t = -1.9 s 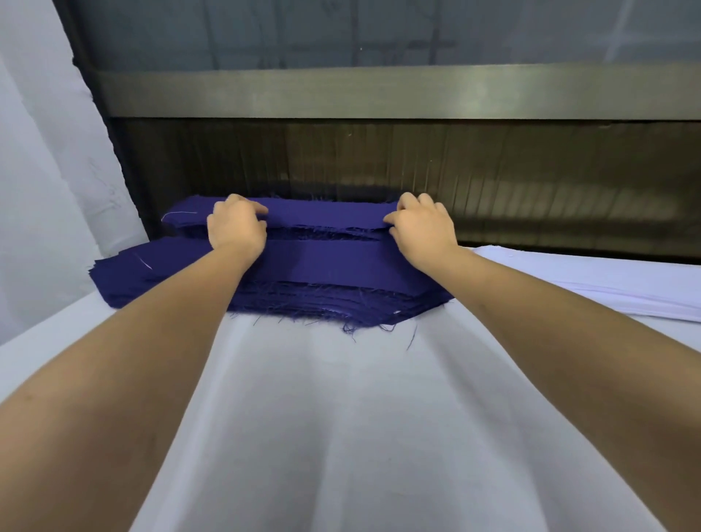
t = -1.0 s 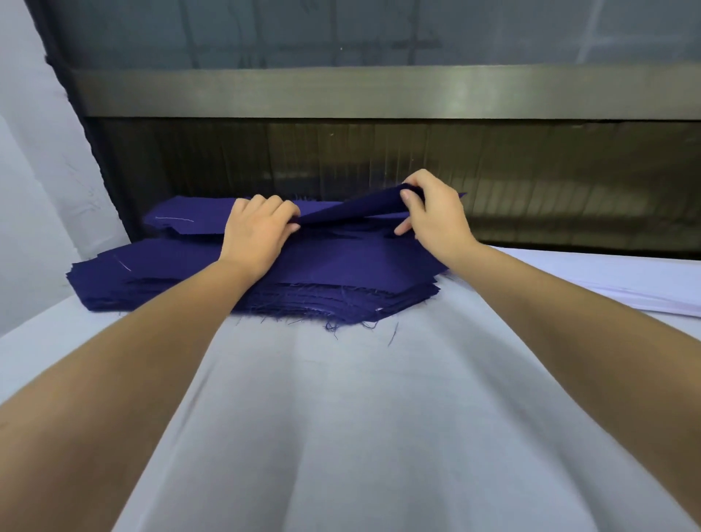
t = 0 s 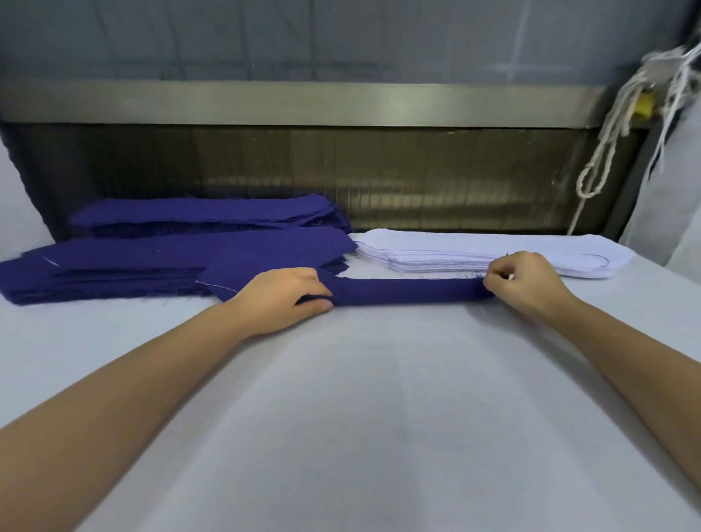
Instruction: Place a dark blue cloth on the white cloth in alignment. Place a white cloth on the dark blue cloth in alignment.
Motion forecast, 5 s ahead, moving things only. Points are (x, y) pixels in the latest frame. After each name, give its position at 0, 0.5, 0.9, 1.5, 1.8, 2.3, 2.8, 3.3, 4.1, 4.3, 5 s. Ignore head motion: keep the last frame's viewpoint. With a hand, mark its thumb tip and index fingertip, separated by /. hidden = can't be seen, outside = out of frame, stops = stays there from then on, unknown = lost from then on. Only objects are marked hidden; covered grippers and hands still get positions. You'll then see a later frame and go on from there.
dark blue cloth strip: (370, 291) (381, 301) (383, 304) (391, 313) (396, 325) stops
white cloth strip: (487, 243) (487, 243) (487, 243) (487, 243) (487, 243) (487, 243) (497, 240) (499, 241) (400, 281) (398, 298) (399, 305)
left hand: (331, 299)/(334, 295) (334, 308)/(348, 303) (333, 308)/(336, 292) (328, 295)/(337, 288) (334, 292)/(338, 288) (364, 237)/(367, 234) (373, 229)/(376, 228) (364, 214)/(366, 217) (284, 286)/(290, 287) (273, 307)/(284, 299) (261, 296)/(276, 294)
right hand: (493, 277)/(505, 291) (457, 282)/(450, 274) (447, 298)/(434, 286) (456, 292)/(459, 289) (458, 275)/(458, 267) (417, 239)/(409, 236) (418, 227)/(410, 233) (441, 229)/(424, 220) (516, 273)/(495, 263) (524, 289)/(498, 279) (553, 288)/(520, 282)

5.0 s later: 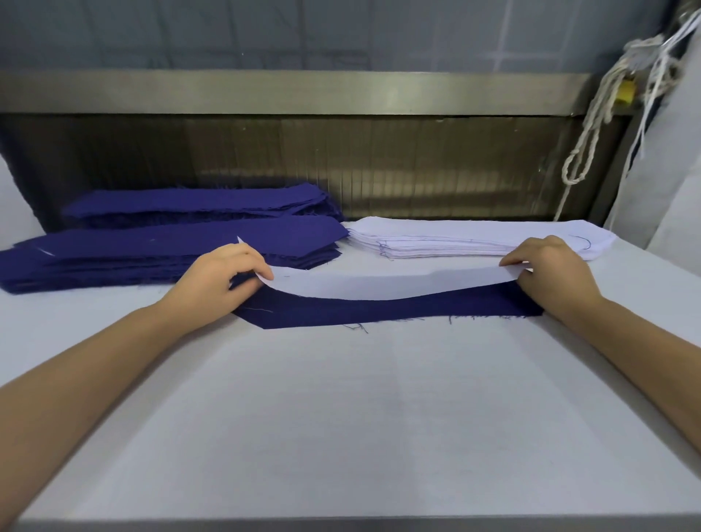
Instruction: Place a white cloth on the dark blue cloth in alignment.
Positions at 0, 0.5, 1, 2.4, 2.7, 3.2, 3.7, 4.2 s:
left hand: (255, 281)/(270, 279) (242, 270)/(267, 274) (249, 273)/(260, 263) (248, 296)/(272, 294) (243, 299)/(269, 297) (248, 301)/(274, 300) (247, 301)/(271, 298) (277, 279)/(289, 280)
right hand: (537, 269)/(506, 264) (528, 274)/(506, 268) (509, 263)/(502, 261) (520, 278)/(505, 281) (518, 281)/(500, 283) (520, 285)/(497, 288) (510, 282)/(506, 280) (494, 269)/(495, 262)

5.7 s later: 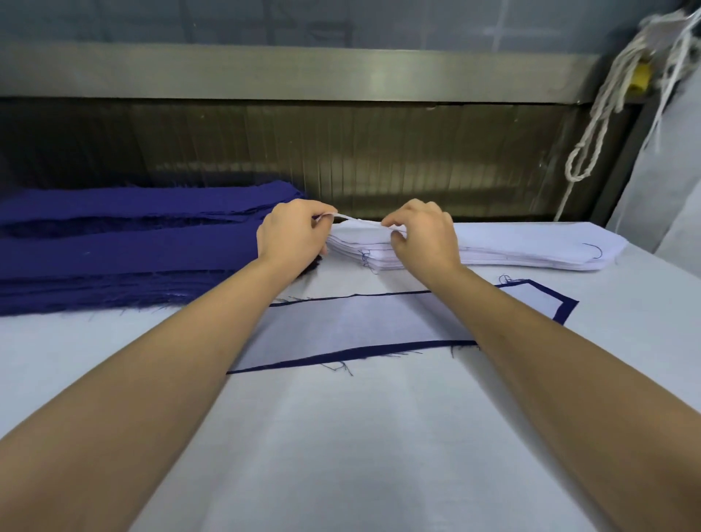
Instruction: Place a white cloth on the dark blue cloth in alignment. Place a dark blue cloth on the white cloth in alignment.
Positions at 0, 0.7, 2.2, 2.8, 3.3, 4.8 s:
white cloth strip: (482, 236) (360, 256) (370, 317) (370, 316) (370, 315) (346, 329)
left hand: (325, 208)/(336, 205) (242, 261)/(243, 268) (213, 309)/(215, 316) (214, 319)/(220, 317) (214, 326)/(218, 325) (202, 292)/(214, 290)
right hand: (399, 224)/(383, 216) (483, 247)/(472, 242) (511, 287)/(494, 294) (529, 283)/(502, 284) (535, 283)/(503, 286) (464, 278)/(451, 280)

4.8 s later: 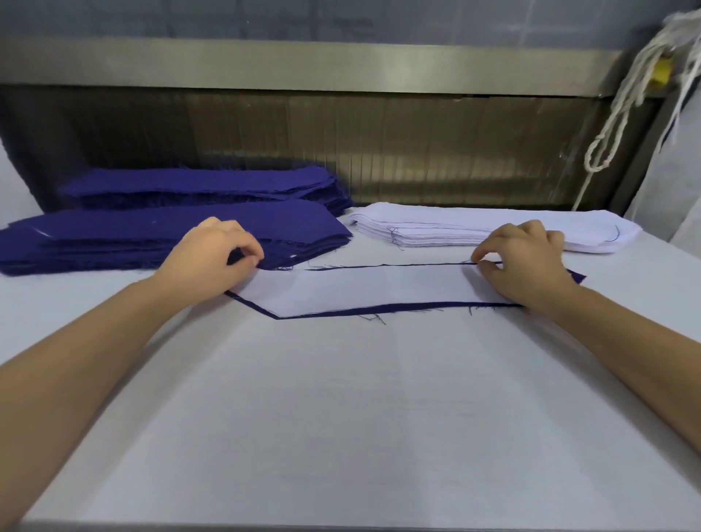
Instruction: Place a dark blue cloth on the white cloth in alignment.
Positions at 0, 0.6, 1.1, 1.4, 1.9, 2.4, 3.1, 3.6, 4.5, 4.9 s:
dark blue cloth strip: (203, 181) (203, 181) (191, 174) (188, 173) (188, 173) (186, 171) (186, 171) (187, 172) (191, 150) (233, 161)
left hand: (255, 257)/(264, 255) (267, 197)/(263, 187) (251, 195)/(254, 191) (243, 188)/(241, 176) (253, 191)/(249, 182) (246, 181)/(247, 178) (257, 176)/(261, 177) (246, 170)/(249, 174) (228, 167)/(233, 162) (213, 174)/(220, 152)
right hand: (484, 254)/(472, 256) (323, 194)/(312, 178) (291, 175)/(283, 172) (279, 179)/(285, 181) (277, 163)/(274, 171) (267, 172)/(267, 169) (265, 169)/(259, 169) (282, 169)/(276, 165) (292, 144)/(280, 140) (365, 166)/(348, 160)

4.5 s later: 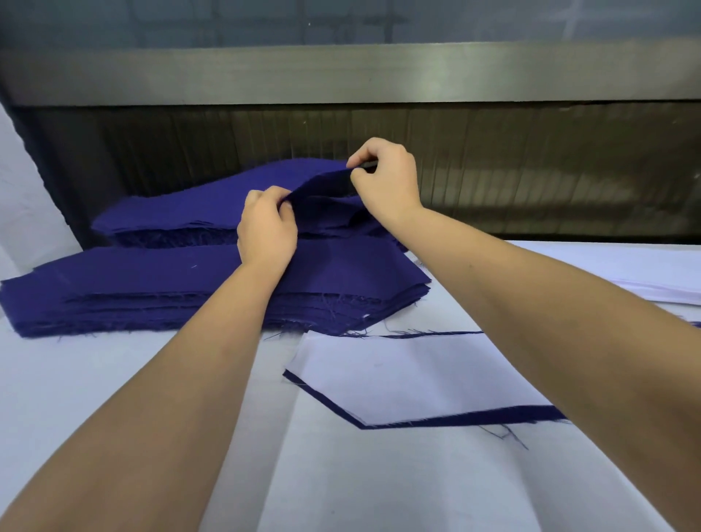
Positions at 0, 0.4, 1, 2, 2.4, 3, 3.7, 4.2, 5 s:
dark blue cloth strip: (246, 186) (296, 203) (418, 262) (506, 339) (530, 356) (540, 375) (548, 389) (547, 387) (543, 381)
left hand: (281, 198)/(286, 190) (264, 207)/(272, 180) (281, 250)/(299, 227) (308, 282)/(319, 281) (304, 318)/(343, 305) (327, 349)/(363, 346) (336, 348)/(363, 330) (330, 349)/(360, 343) (334, 353)/(357, 350)
right hand: (361, 170)/(348, 166) (456, 197)/(437, 191) (625, 249)/(612, 247) (688, 338)/(664, 328) outside outside/(699, 350) outside outside outside

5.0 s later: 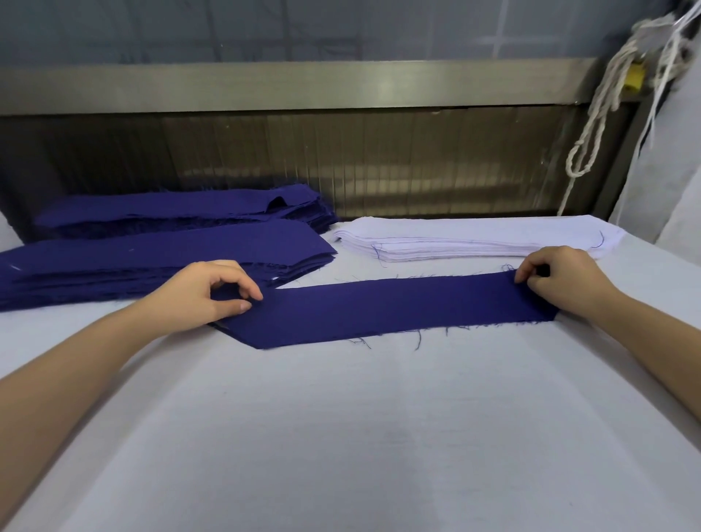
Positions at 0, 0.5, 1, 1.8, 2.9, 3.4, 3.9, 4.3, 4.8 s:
dark blue cloth strip: (388, 306) (387, 306) (386, 306) (381, 307) (252, 246) (193, 239) (185, 247) (205, 247) (205, 247)
left hand: (246, 305)/(262, 299) (237, 298)/(258, 295) (236, 304)/(257, 300) (246, 326)/(265, 296) (102, 228)/(90, 224) unknown
right hand: (538, 278)/(517, 283) (540, 274)/(520, 281) (530, 278)/(521, 273) (524, 266)/(526, 262) (387, 224)/(384, 213) (317, 222)/(318, 213) (300, 233)/(312, 214) (318, 220)/(316, 209) (278, 209)/(274, 199)

